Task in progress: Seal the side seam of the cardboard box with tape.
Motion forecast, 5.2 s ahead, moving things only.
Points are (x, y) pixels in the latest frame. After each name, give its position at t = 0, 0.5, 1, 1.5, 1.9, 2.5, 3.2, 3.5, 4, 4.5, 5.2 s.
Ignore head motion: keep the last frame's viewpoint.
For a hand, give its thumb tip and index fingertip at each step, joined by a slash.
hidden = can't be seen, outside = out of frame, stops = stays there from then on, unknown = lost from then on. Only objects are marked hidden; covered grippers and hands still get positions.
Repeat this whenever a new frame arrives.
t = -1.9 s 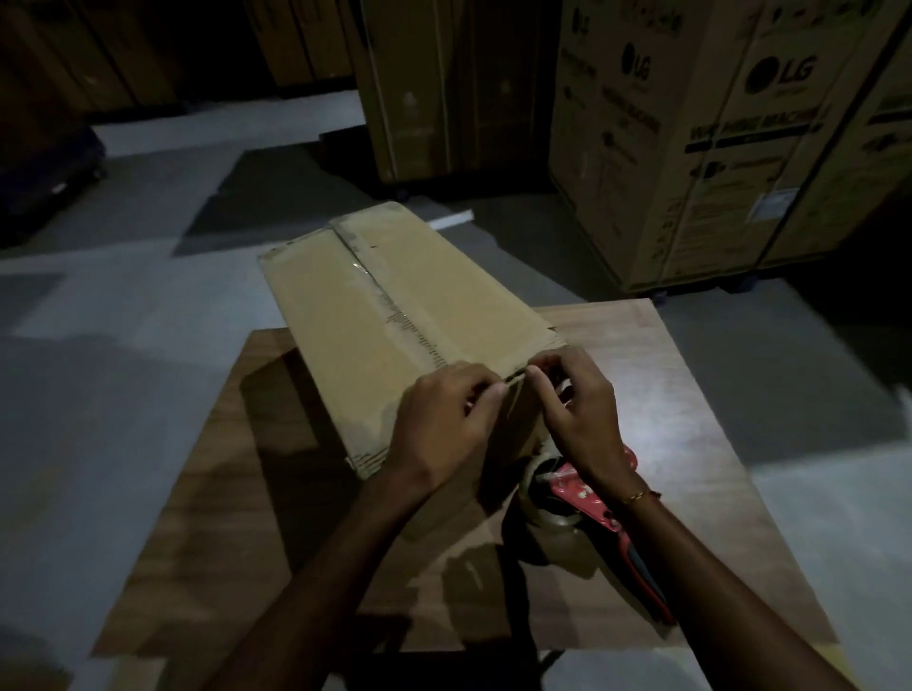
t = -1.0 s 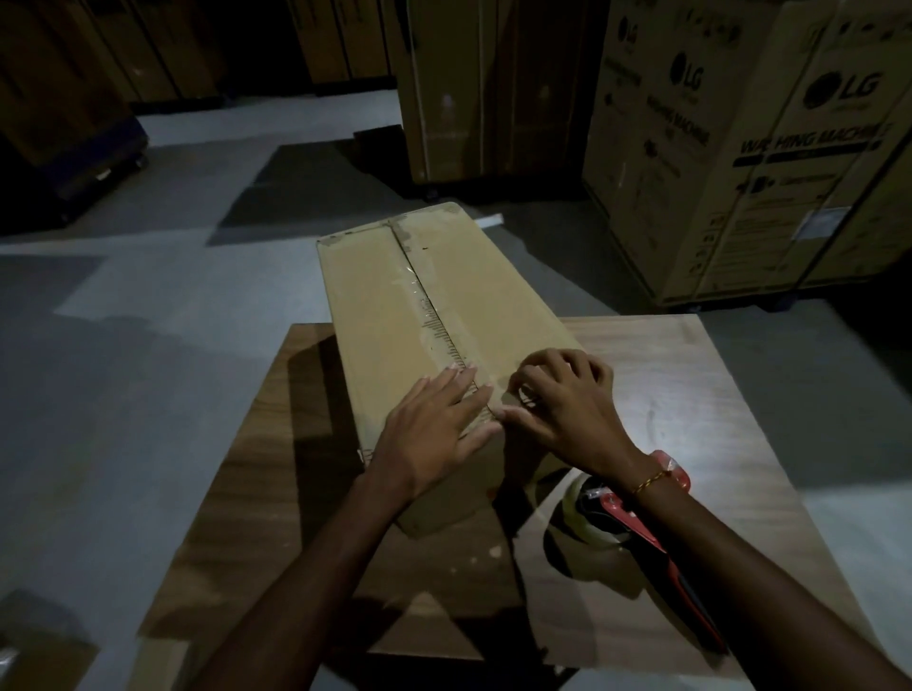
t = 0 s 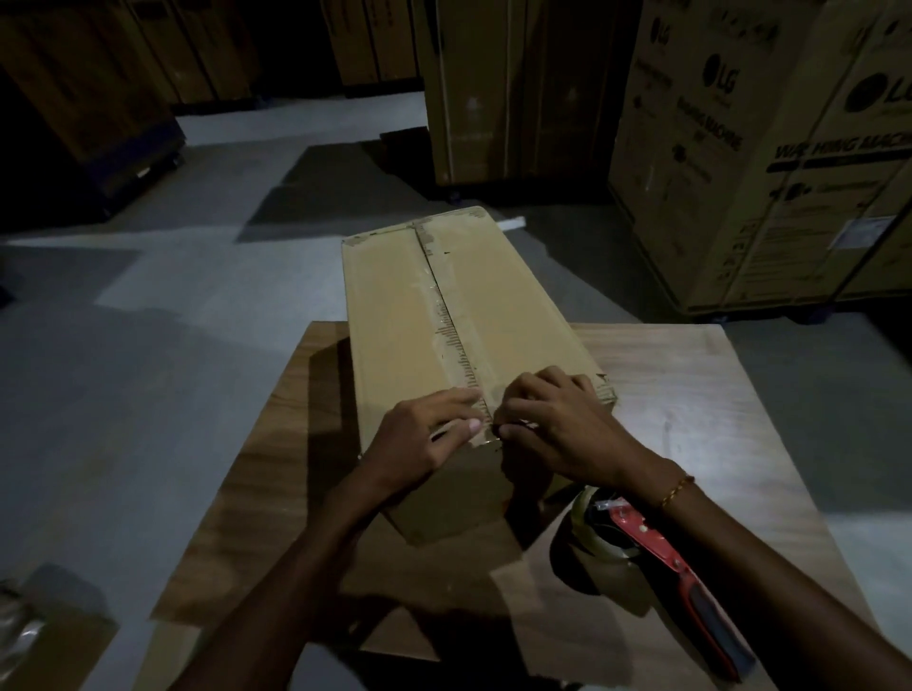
brown cardboard box: (459, 349) (454, 353) (450, 357) (449, 362) (451, 363) (449, 341) (442, 328) (442, 324) (449, 321) (452, 337) (444, 346)
left hand: (477, 421)/(483, 407) (466, 380)/(460, 349) (463, 396)/(456, 358) (447, 372)/(449, 357) (433, 305)/(436, 289) (407, 267)/(417, 264) (404, 236)/(406, 230) (407, 235)/(409, 218) (415, 218)/(415, 234) (424, 239)/(424, 216) (448, 289)/(434, 260)
right hand: (502, 428)/(499, 425) (478, 369)/(470, 355) (468, 395)/(466, 361) (448, 369)/(472, 341) (435, 321)/(450, 306) (420, 273)/(432, 256) (411, 240)/(413, 212) (418, 218)/(427, 233) (424, 235)/(432, 219) (421, 264)/(431, 248) (478, 348)/(480, 329)

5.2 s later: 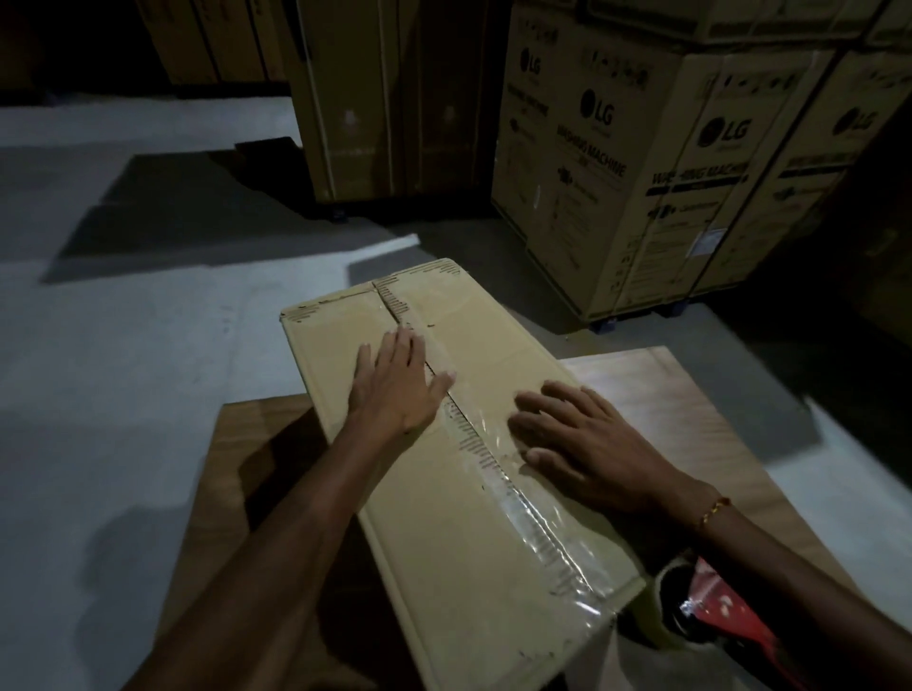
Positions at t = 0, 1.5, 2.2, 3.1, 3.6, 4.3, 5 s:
brown cardboard box: (463, 442) (565, 474) (541, 492) (593, 498) (662, 475) (695, 503) (532, 534)
red and black tape dispenser: (717, 606) (717, 606) (717, 606) (737, 619) (720, 594) (820, 520) (700, 387)
left hand: (448, 365)/(415, 327) (506, 550)/(487, 507) (436, 532)/(432, 441) (708, 566)/(671, 516) (694, 565)/(651, 511) (697, 517)/(681, 493) (551, 438)/(583, 485)
right hand: (530, 450)/(508, 416) (571, 540)/(554, 481) (488, 580)/(520, 505) (714, 653)/(725, 613) (723, 642)/(762, 574) (820, 575)/(800, 553) (717, 491)/(727, 417)

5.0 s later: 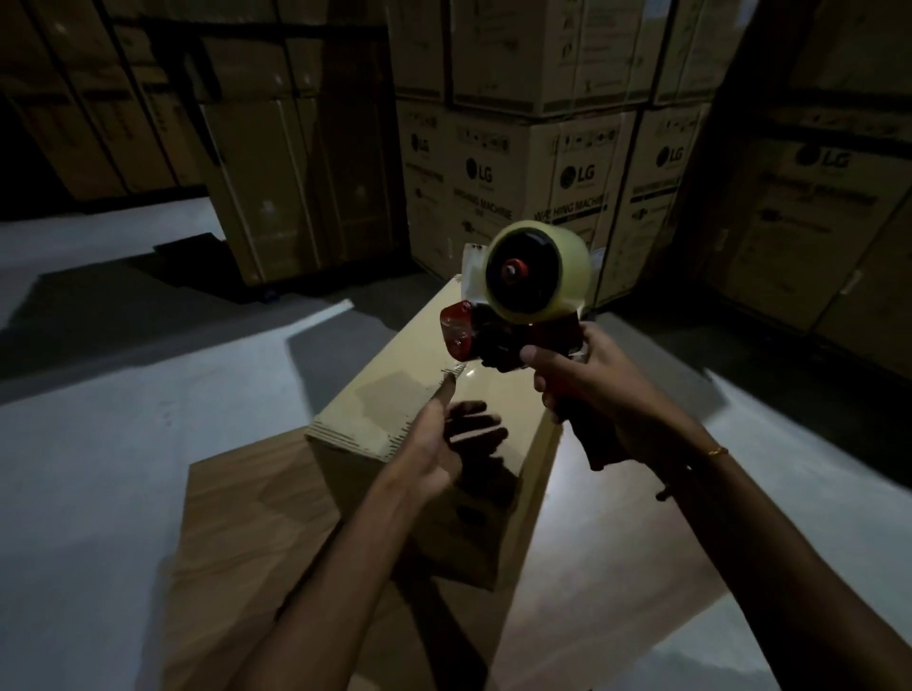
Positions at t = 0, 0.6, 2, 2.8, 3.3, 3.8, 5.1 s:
brown cardboard box: (449, 420) (449, 420) (449, 420) (449, 420) (449, 420) (449, 420) (478, 401)
red and black tape dispenser: (522, 313) (480, 350) (422, 422) (413, 427) (425, 425) (422, 425) (428, 431)
left hand: (457, 380)/(489, 413) (418, 391)/(414, 394) (297, 414)/(301, 433) (299, 424)/(302, 444) (302, 420)/(302, 441) (318, 419)/(323, 432) (344, 447)/(294, 435)
right hand: (527, 355)/(540, 327) (480, 403)/(504, 351) (448, 476)/(446, 413) (446, 473)/(441, 415) (451, 475)/(449, 420) (453, 473)/(448, 416) (474, 474)/(468, 420)

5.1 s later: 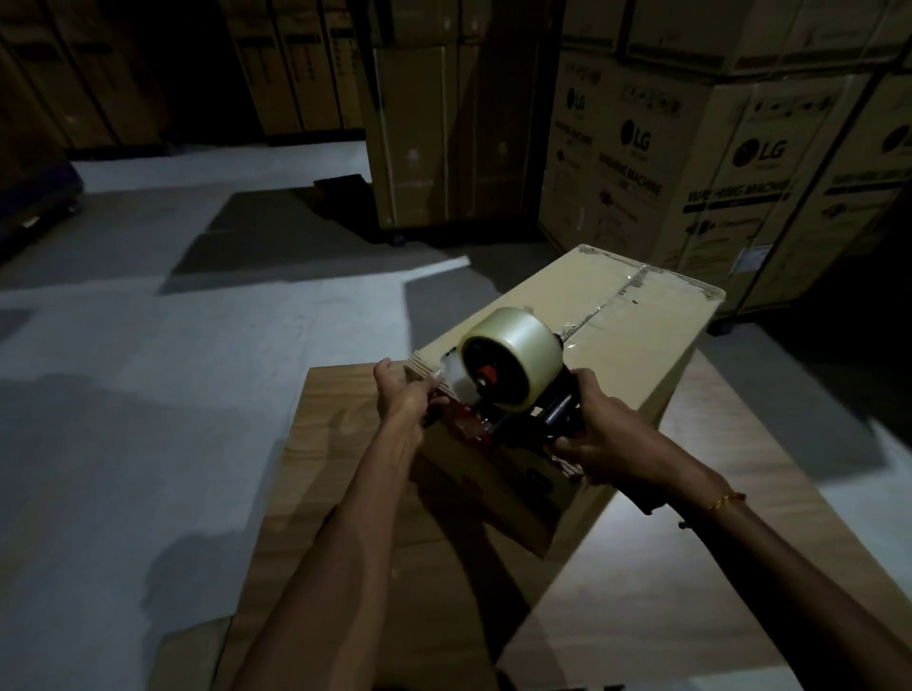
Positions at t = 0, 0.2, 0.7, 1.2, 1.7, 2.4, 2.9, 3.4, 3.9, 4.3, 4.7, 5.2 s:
brown cardboard box: (570, 370) (574, 371) (577, 373) (577, 372) (579, 376) (581, 383) (574, 385) (569, 390) (558, 377) stops
red and black tape dispenser: (513, 388) (545, 404) (549, 408) (540, 407) (586, 437) (612, 450) (657, 477) (651, 478) (648, 485) (632, 481) (642, 471) (650, 473)
left hand: (434, 383)/(394, 362) (441, 387)/(406, 373) (449, 376)/(404, 367) (478, 425)/(459, 369) (492, 412)/(459, 367) (511, 443)/(489, 385) (535, 435)/(488, 382) (566, 464)/(554, 409) (551, 463)/(556, 407) (589, 467)/(546, 402) (623, 336)/(586, 378) (676, 369)/(638, 380)
right hand: (548, 440)/(555, 386) (579, 459)/(583, 407) (575, 461)/(582, 406) (576, 461)/(580, 408) (621, 495)/(625, 435) (640, 501)/(646, 445) (691, 536)/(690, 472) (692, 538)/(694, 474) (686, 546)/(703, 490) (688, 536)/(689, 470) (693, 514)/(694, 466) (693, 504)/(680, 472)

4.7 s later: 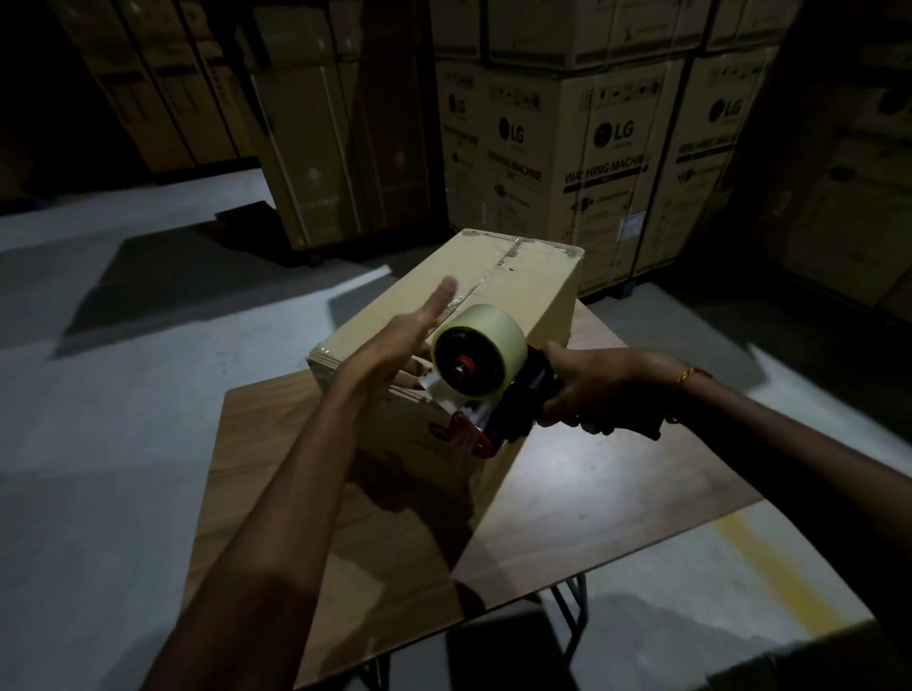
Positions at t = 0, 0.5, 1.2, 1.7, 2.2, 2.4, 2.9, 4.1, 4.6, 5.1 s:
red and black tape dispenser: (490, 388) (493, 386) (498, 387) (556, 407) (576, 471) (580, 456) (588, 434) (580, 429) stops
left hand: (452, 281)/(450, 329) (505, 302)/(484, 319) (501, 309)/(479, 330) (547, 388)/(537, 352) (549, 506)/(552, 437) (577, 484)/(562, 425) (554, 447)/(562, 405) (454, 431)/(452, 431) (459, 442)/(457, 432) (432, 444)/(424, 422)
right hand: (540, 415)/(539, 379) (540, 408)/(533, 388) (549, 408)/(540, 399) (605, 443)/(586, 382) (613, 509)/(606, 449) (614, 499)/(610, 444) (613, 470)/(607, 441) (465, 423)/(464, 415) (459, 427)/(465, 416) (457, 409)/(459, 401)

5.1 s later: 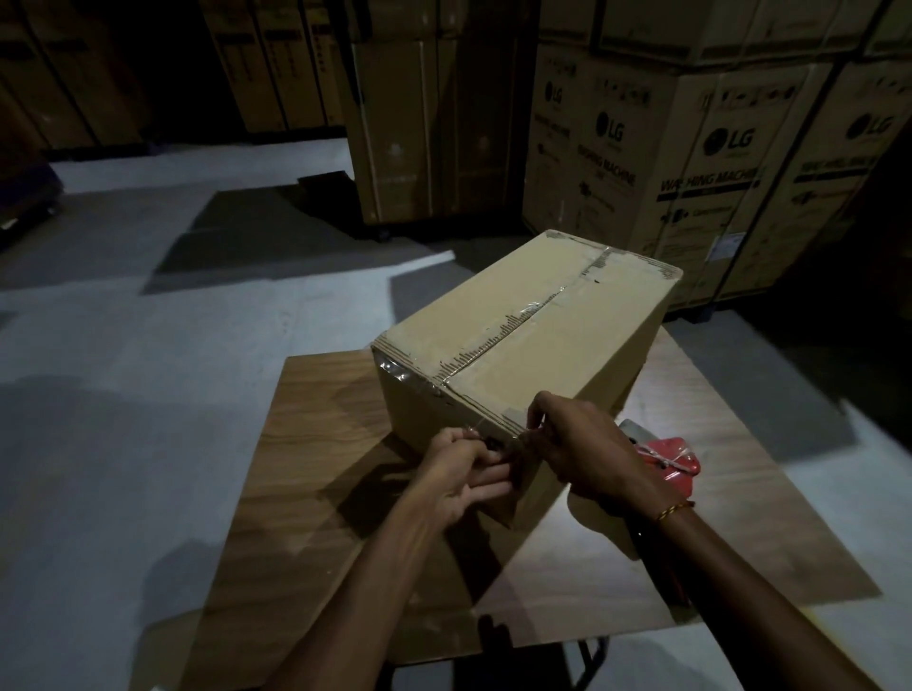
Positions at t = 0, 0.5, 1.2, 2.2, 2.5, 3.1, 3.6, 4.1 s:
left hand: (490, 464)/(484, 437) (466, 409)/(476, 430) (447, 403)/(449, 409) (405, 379)/(413, 384) (415, 376)/(415, 377) (449, 403)/(437, 405) (465, 421)/(457, 419) (466, 420)/(459, 418)
right hand: (523, 433)/(528, 425) (505, 450)/(516, 425) (489, 418)/(515, 418) (484, 413)/(511, 415) (485, 412)/(511, 414) (474, 413)/(503, 414) (496, 439)/(518, 420) (522, 452)/(524, 435)

